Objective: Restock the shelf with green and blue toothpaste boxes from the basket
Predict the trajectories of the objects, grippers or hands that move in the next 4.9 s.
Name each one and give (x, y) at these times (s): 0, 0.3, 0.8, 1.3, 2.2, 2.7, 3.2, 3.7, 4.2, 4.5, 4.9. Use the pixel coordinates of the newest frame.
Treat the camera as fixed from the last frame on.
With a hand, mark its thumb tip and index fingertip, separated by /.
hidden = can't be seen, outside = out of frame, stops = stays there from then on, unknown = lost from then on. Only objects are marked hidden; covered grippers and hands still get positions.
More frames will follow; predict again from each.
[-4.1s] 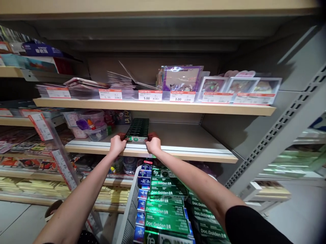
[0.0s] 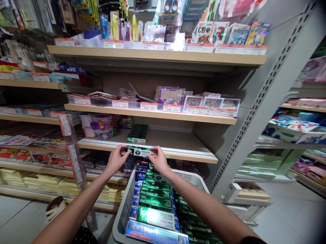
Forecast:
green toothpaste box: (139, 151) (136, 143) stops
left hand: (130, 151)/(128, 148) (129, 144)/(127, 142) (128, 141)/(127, 140) (129, 140)/(127, 139) (124, 144)/(122, 140) (142, 167)/(142, 163) (147, 177)/(146, 170) (146, 175)/(145, 168) (145, 175)/(144, 168) (145, 175)/(144, 168) (142, 169)/(141, 162)
right hand: (148, 153)/(152, 150) (145, 146)/(146, 143) (144, 143)/(145, 140) (144, 143)/(145, 141) (153, 146)/(155, 143) (175, 173)/(176, 165) (173, 177)/(171, 169) (170, 174)/(171, 172) (169, 175)/(170, 171) (169, 175)/(170, 171) (166, 171)/(167, 166)

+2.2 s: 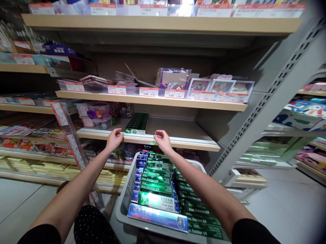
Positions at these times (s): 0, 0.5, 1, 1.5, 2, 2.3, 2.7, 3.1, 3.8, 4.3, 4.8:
green toothpaste box: (158, 162) (158, 162) (160, 163) (159, 163) (159, 162) (159, 163) (156, 159) (136, 136) stops
left hand: (124, 133)/(122, 130) (143, 156)/(143, 153) (148, 166)/(147, 159) (147, 164)/(146, 157) (146, 164)/(145, 157) (146, 164)/(145, 157) (143, 159)/(142, 152) (129, 134)/(126, 130) (128, 133)/(126, 129) (128, 134)/(124, 128) (123, 144)/(123, 143)
right hand: (154, 135)/(156, 132) (177, 162)/(178, 154) (174, 166)/(173, 158) (171, 163)/(172, 161) (170, 164)/(171, 160) (170, 164)/(171, 160) (167, 160)/(168, 156) (146, 138)/(147, 135) (145, 135)/(144, 133) (145, 136)/(145, 133) (167, 141)/(165, 141)

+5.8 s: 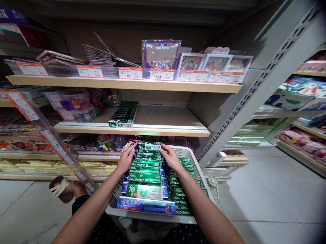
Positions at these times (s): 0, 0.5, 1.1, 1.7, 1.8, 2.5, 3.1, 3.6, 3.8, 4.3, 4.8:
green toothpaste box: (149, 146) (147, 145) (148, 146) (148, 147) (148, 147) (148, 147) (122, 119) (122, 117) stops
left hand: (134, 149)/(137, 143) (131, 149)/(135, 142) (136, 149)/(135, 144) (138, 149)/(136, 145) (138, 150)/(136, 145) (138, 148)/(135, 143) (112, 118)/(110, 115) (112, 116)/(111, 114) (113, 115)/(111, 113) (114, 115)/(112, 112) (108, 115)/(106, 112)
right hand: (160, 149)/(159, 143) (160, 149)/(159, 141) (159, 149)/(160, 143) (159, 149)/(160, 142) (159, 149)/(160, 143) (158, 149)/(159, 143) (132, 121)/(134, 116) (132, 117)/(132, 114) (132, 116)/(132, 113) (132, 116)/(133, 112) (140, 120)/(142, 116)

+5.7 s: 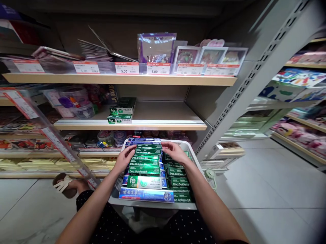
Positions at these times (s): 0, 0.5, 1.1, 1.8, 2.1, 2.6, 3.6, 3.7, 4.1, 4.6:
green toothpaste box: (149, 147) (148, 146) (147, 145) (146, 146) (144, 143) (120, 119) (120, 112) stops
left hand: (134, 150)/(136, 146) (134, 152)/(137, 144) (133, 149)/(133, 141) (135, 148)/(131, 144) (133, 144)/(131, 140) (111, 118)/(107, 115) (111, 112)/(110, 109) (111, 112)/(109, 108) (109, 112)/(106, 106) (127, 148)/(129, 145)
right hand: (162, 149)/(160, 144) (160, 146)/(160, 142) (160, 144)/(159, 139) (157, 147)/(157, 139) (154, 143)/(157, 138) (128, 118)/(133, 114) (130, 112)/(131, 109) (129, 112)/(131, 109) (131, 114)/(135, 110) (157, 147)/(154, 143)

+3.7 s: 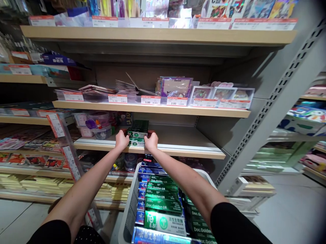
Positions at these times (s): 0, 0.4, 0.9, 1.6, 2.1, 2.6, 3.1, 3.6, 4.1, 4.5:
green toothpaste box: (162, 178) (162, 178) (162, 178) (163, 181) (163, 179) (161, 178) (161, 178) (152, 160) (136, 140) (136, 138)
left hand: (128, 135)/(126, 131) (128, 135)/(125, 130) (144, 175)/(145, 171) (149, 181)/(150, 173) (149, 181)/(149, 173) (149, 180)/(147, 174) (150, 180)/(147, 174) (143, 161)/(140, 155) (128, 140)/(125, 134) (128, 137)/(127, 133)
right hand: (146, 136)/(147, 133) (149, 139)/(152, 134) (176, 177)/(172, 171) (178, 183)/(176, 175) (177, 181)/(176, 179) (176, 184)/(174, 177) (173, 181)/(175, 177) (162, 163)/(165, 158) (146, 141)/(147, 138) (146, 138)/(147, 135)

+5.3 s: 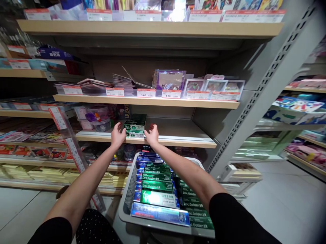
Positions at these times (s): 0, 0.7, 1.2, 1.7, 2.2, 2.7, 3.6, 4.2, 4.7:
green toothpaste box: (157, 166) (157, 166) (158, 169) (158, 170) (159, 169) (158, 168) (149, 147) (134, 130) (134, 128)
left hand: (126, 129)/(121, 123) (142, 172)/(142, 166) (141, 176)/(144, 169) (142, 167)/(145, 164) (146, 169)/(145, 164) (147, 169)/(144, 164) (140, 146)/(136, 142) (127, 129)/(124, 126) (127, 127)/(125, 125)
right hand: (145, 130)/(149, 125) (172, 171)/(167, 164) (171, 176)/(169, 167) (170, 170)/(171, 169) (170, 170)/(170, 167) (169, 171)/(170, 167) (158, 148)/(161, 143) (143, 131)/(144, 127) (142, 129)/(144, 125)

